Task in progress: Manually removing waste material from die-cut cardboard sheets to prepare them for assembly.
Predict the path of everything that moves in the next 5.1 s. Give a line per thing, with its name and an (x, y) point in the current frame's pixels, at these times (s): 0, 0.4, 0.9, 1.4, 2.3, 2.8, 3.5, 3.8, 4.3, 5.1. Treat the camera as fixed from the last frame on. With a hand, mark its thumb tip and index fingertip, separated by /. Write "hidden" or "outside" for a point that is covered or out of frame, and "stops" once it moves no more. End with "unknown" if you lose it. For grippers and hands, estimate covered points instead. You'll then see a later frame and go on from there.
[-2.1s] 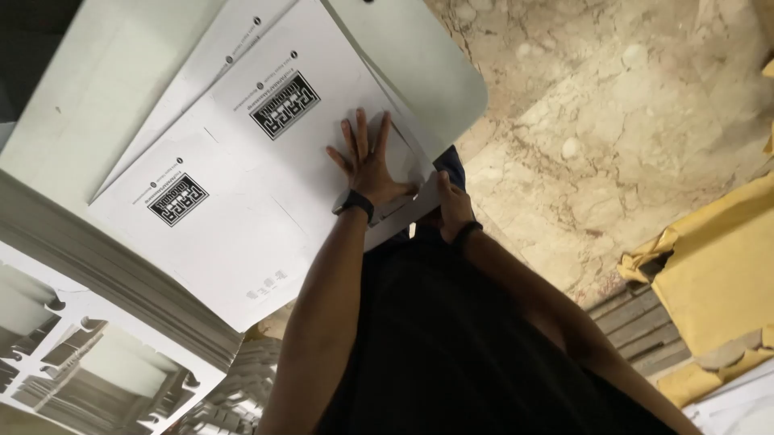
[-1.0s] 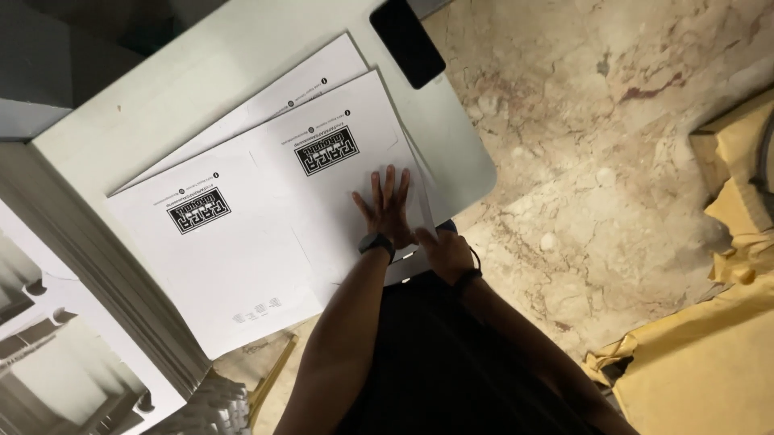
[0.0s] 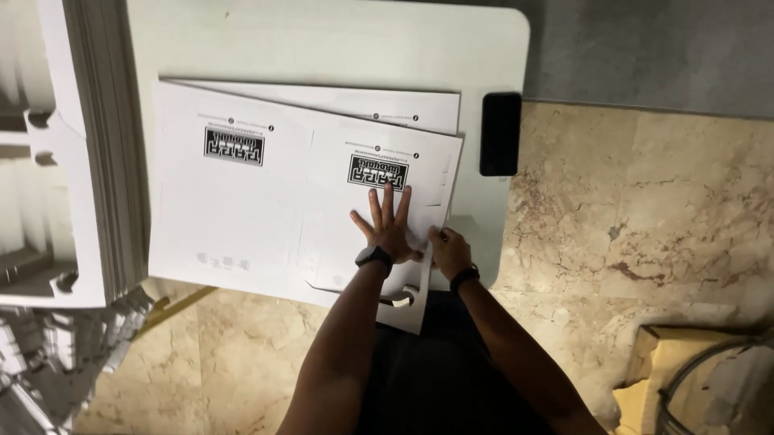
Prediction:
left hand: (421, 257)/(408, 188) (423, 232)/(401, 183) (431, 220)/(382, 164) (421, 194)/(383, 162) (431, 169)/(381, 136) (431, 179)/(385, 140) (431, 218)/(384, 160) (424, 217)/(380, 161) (435, 213)/(381, 161) (431, 217)/(381, 163)
right hand: (429, 227)/(428, 245) (432, 217)/(446, 216) (439, 220)/(445, 220) (443, 194)/(450, 195) (444, 140)/(456, 146) (441, 171)/(459, 172) (439, 218)/(448, 215) (440, 221)/(449, 220) (439, 223)/(445, 221) (438, 223)/(441, 220)

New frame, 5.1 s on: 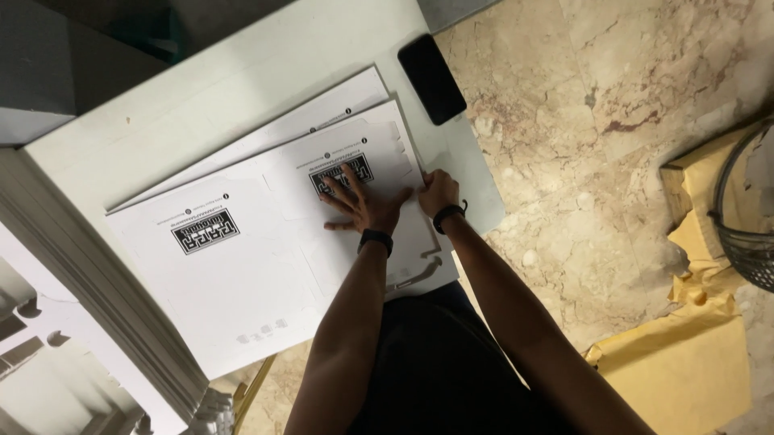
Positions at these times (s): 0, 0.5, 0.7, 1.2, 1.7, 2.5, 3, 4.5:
left hand: (413, 185)/(341, 165) (412, 186)/(340, 164) (413, 185)/(340, 164) (416, 187)/(343, 164) (407, 189)/(345, 163) (411, 210)/(354, 160) (404, 210)/(354, 160) (275, 173)/(262, 166)
right hand: (423, 186)/(425, 182) (422, 188)/(424, 185) (421, 185)/(427, 183) (424, 187)/(428, 182) (419, 195)/(423, 191) (417, 174)/(413, 187) (415, 204)/(415, 190) (269, 185)/(287, 204)

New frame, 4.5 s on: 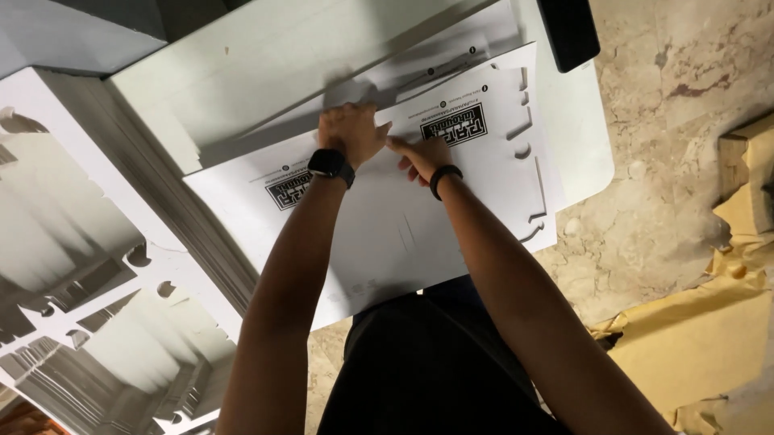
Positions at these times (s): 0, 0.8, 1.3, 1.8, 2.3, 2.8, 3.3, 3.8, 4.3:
batch of white die-cut cardboard sheets with two black logos: (387, 188) (393, 187) (392, 182) (390, 178) (391, 188) (405, 206) (419, 225) stops
left hand: (388, 129)/(371, 120) (397, 144)/(383, 147) (380, 133)/(366, 127) (358, 168)/(342, 152) (389, 296)/(382, 298) (415, 298)/(414, 296) (411, 296)/(401, 287) (436, 292)/(406, 294) (475, 253)/(461, 255)
right hand: (387, 141)/(398, 163) (402, 145)/(401, 160) (404, 188)/(425, 201) (398, 186)/(417, 194) (403, 195)/(416, 194) (454, 254)/(475, 255) (447, 264)/(471, 261) (447, 259)/(456, 249) (460, 277)/(485, 264)

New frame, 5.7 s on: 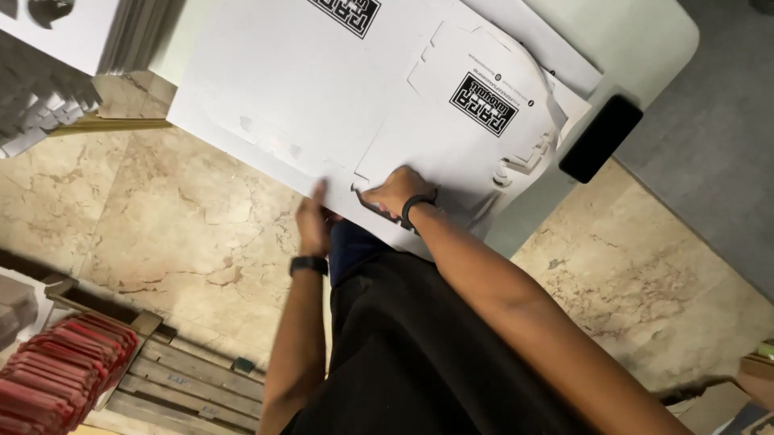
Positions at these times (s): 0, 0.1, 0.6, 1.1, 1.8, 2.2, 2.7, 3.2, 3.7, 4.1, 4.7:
batch of white die-cut cardboard sheets with two black logos: (387, 108) (386, 109) (386, 96) (388, 94) (388, 105) (387, 96) (389, 108) (389, 94) (393, 96) (392, 82) (402, 73)
left hand: (324, 183)/(326, 193) (327, 165)/(320, 185) (344, 169)/(336, 193) (331, 163)/(326, 169) (369, 198)/(342, 184) (322, 160)/(317, 164) (357, 175)/(346, 170) (321, 177)/(316, 184) (370, 60)/(365, 60) (442, 34)/outside (454, 22)/(465, 0)
right hand: (359, 198)/(381, 210) (356, 199)/(379, 211) (362, 186)/(388, 190) (368, 186)/(387, 201) (366, 163)/(377, 193) (377, 171)/(381, 195) (382, 193)/(390, 183) (373, 184)/(386, 196) (408, 143)/(405, 159) (438, 68)/(424, 91) (437, 55)/(423, 89)

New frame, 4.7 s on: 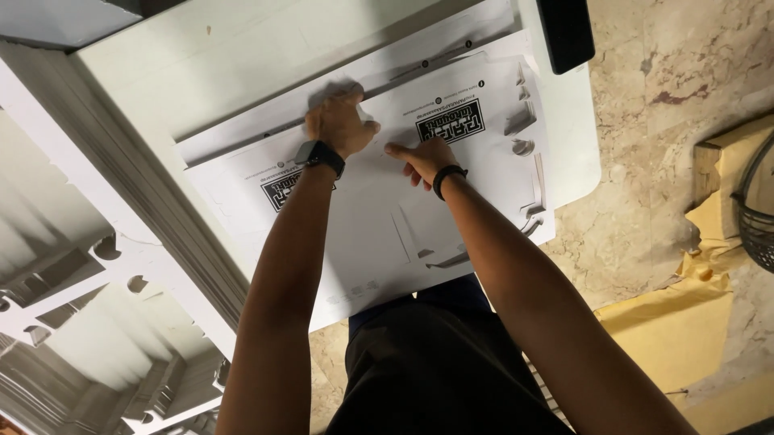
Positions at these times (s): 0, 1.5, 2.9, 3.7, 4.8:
batch of white die-cut cardboard sheets with two black logos: (383, 186) (385, 181) (390, 197) (415, 201) (385, 183)
left hand: (374, 123)/(362, 99) (382, 122)/(363, 110) (256, 235)/(253, 256) (435, 280)/(415, 312) (390, 122)/(368, 78)
right hand: (388, 150)/(404, 173) (398, 146)/(407, 171) (402, 186)/(424, 199) (411, 187)/(429, 201) (416, 154)/(425, 189)

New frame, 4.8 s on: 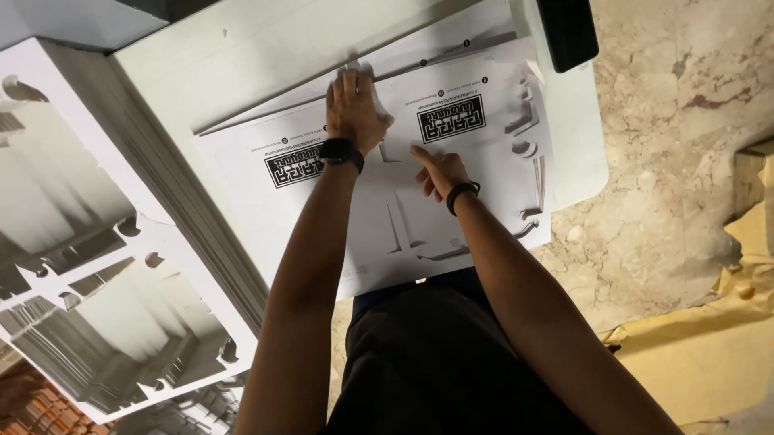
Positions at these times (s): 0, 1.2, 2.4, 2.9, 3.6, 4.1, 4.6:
batch of white die-cut cardboard sheets with two black logos: (382, 175) (383, 185) (384, 190) (386, 188) (382, 174) (377, 182) (397, 195)
left hand: (390, 117)/(368, 74) (388, 149)/(383, 150) (384, 181)/(378, 183) (371, 183)/(372, 185) (365, 206)/(343, 168) (474, 197)/(467, 172) (552, 154)/(529, 161)
right hand: (411, 146)/(420, 181) (403, 173)/(413, 185) (405, 145)/(419, 172) (403, 157)/(417, 176) (408, 164)/(413, 183) (525, 100)/(534, 95) (558, 110)/(558, 102)

